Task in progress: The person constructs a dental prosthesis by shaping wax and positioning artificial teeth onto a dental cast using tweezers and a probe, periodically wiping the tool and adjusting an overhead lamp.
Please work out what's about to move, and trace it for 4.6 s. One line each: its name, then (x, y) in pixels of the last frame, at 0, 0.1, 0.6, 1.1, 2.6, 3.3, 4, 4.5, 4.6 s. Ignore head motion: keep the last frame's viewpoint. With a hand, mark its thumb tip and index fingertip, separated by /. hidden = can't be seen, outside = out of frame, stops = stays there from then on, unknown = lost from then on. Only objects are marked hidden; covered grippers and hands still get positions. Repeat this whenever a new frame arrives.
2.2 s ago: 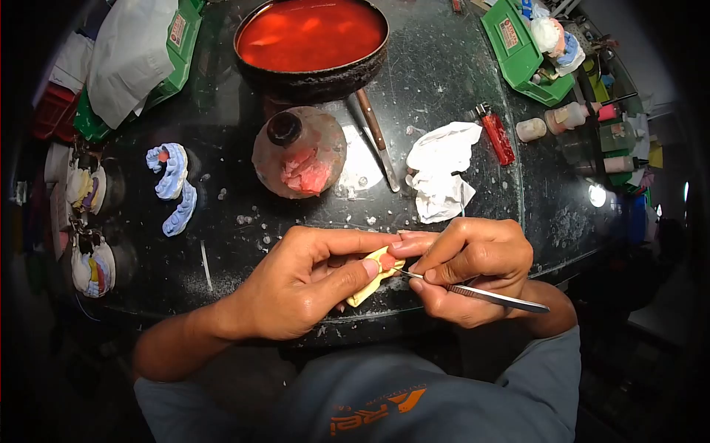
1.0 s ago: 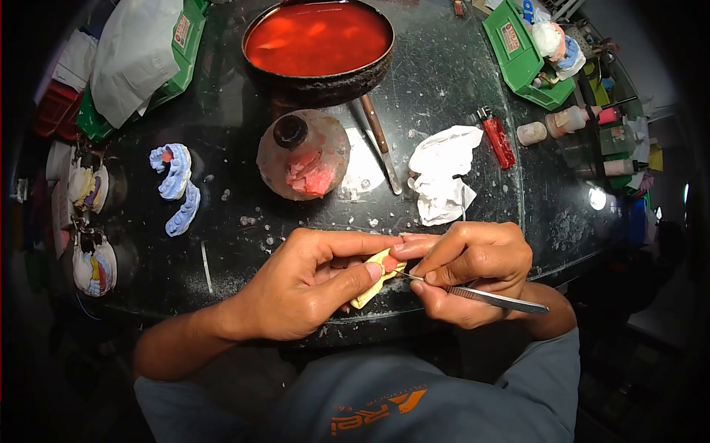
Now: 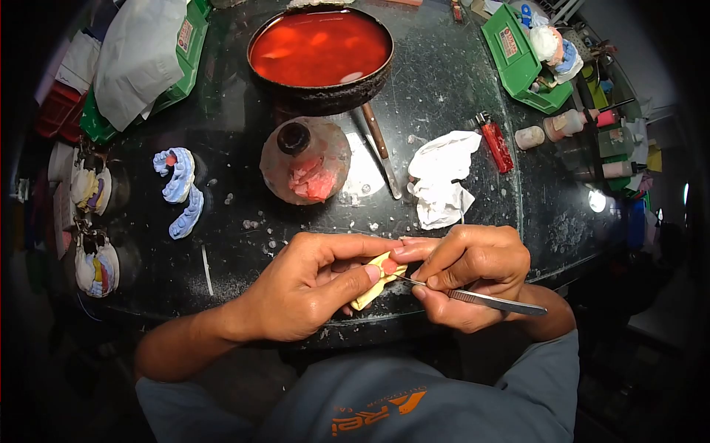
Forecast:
metal wax carving tool: (477, 297) (478, 297) (478, 296) (489, 279) (467, 301) stops
right hand: (419, 283)/(434, 286) (421, 281)/(436, 284) (421, 278)/(437, 281) (439, 254)/(452, 256) (412, 282)/(431, 284) (415, 279)/(432, 282) (416, 289)/(425, 288) (415, 290)/(433, 291) (415, 289)/(433, 291)

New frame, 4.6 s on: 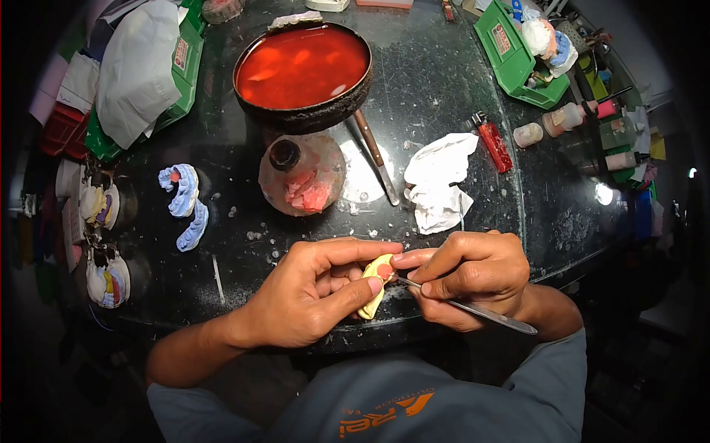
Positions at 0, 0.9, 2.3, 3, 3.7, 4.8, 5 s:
yellow dental cast with pink wax: (376, 284) (376, 283) (372, 284) (367, 281) (359, 279) (353, 274) (352, 274)
metal wax carving tool: (468, 307) (468, 306) (470, 304) (470, 305) (453, 316) stops
left hand: (374, 289)/(396, 253) (376, 287)/(397, 251) (376, 285)/(399, 254) (362, 266)/(395, 264) (385, 296)/(378, 251) (386, 283)/(367, 263) (385, 283)/(366, 262)

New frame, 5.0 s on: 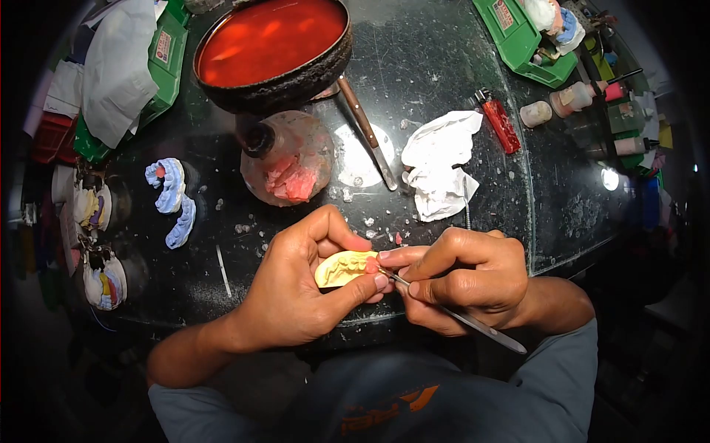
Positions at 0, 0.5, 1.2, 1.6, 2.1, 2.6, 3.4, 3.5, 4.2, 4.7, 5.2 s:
right hand: (399, 288)/(426, 292) (399, 296)/(433, 298) (404, 296)/(437, 300) (406, 296)/(436, 300) (401, 296)/(435, 301) (402, 292)/(432, 298) (409, 288)/(430, 295) (409, 288)/(428, 297) (405, 294)/(423, 298) (404, 299)/(423, 300) (403, 303)/(425, 302)

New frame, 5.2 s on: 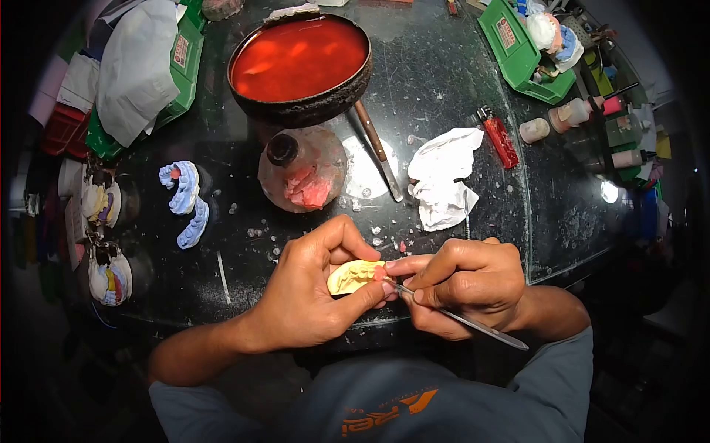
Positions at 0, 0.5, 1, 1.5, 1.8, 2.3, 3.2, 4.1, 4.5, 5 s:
yellow dental cast with pink wax: (357, 276) (357, 271) (359, 266) (386, 261) (383, 253) (390, 267) stops
metal wax carving tool: (458, 316) (467, 316) (479, 305) (488, 295) (486, 307) (481, 303) (465, 319) stops
left hand: (389, 284)/(370, 265) (387, 281)/(370, 257) (382, 281)/(378, 248) (381, 273)/(396, 220) (384, 272)/(397, 225) (386, 285)/(386, 241) (390, 286)/(377, 252) (389, 284)/(371, 257) unknown
right hand: (407, 305)/(427, 304) (422, 290)/(437, 294) (430, 285)/(442, 288) (435, 269)/(448, 270) (434, 282)/(444, 283) (428, 280)/(438, 280) (415, 302)/(427, 305) stops

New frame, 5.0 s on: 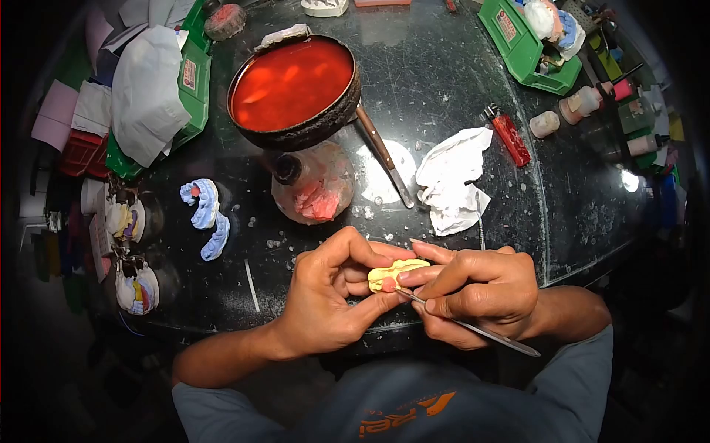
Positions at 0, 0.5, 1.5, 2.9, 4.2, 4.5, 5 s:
metal wax carving tool: (469, 324) (470, 325) (469, 325) (516, 231) (468, 251) (495, 217) (565, 179)
crumpled white tissue: (453, 182) (453, 182) (453, 182) (453, 182) (422, 206) (425, 204) (430, 207)
right hand: (421, 307)/(435, 311) (421, 309)/(433, 311) (421, 307)/(438, 312) (472, 200)/(483, 203) (451, 265)/(454, 251) (458, 250)/(462, 236) (553, 137)/(532, 159)

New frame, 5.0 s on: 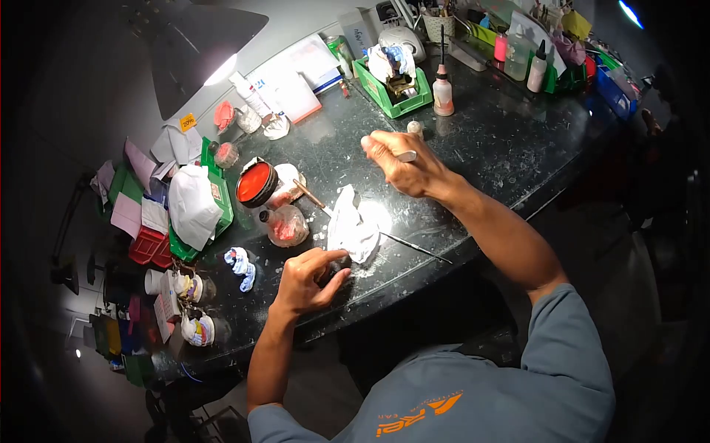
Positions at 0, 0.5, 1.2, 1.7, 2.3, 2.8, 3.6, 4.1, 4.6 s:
metal wax carving tool: (404, 156) (405, 141) (387, 228) (394, 185) (377, 147) (356, 193) (355, 218) (354, 223) (346, 221)
left hand: (346, 272)/(344, 253) (361, 338)/(367, 330) outside/(387, 430) (376, 267)/(361, 261) (350, 271)/(348, 231) (349, 250)/(340, 226) (342, 258)/(339, 222) (342, 260)/(336, 233) (345, 259)/(338, 236)
right hand: (365, 144)/(379, 160) (386, 142)/(383, 150) (399, 246)/(406, 224) (401, 208)/(408, 190) (401, 103)/(358, 138) (347, 211)/(343, 194) (348, 239)/(336, 229) (343, 250)/(334, 235) (338, 244)/(333, 231)

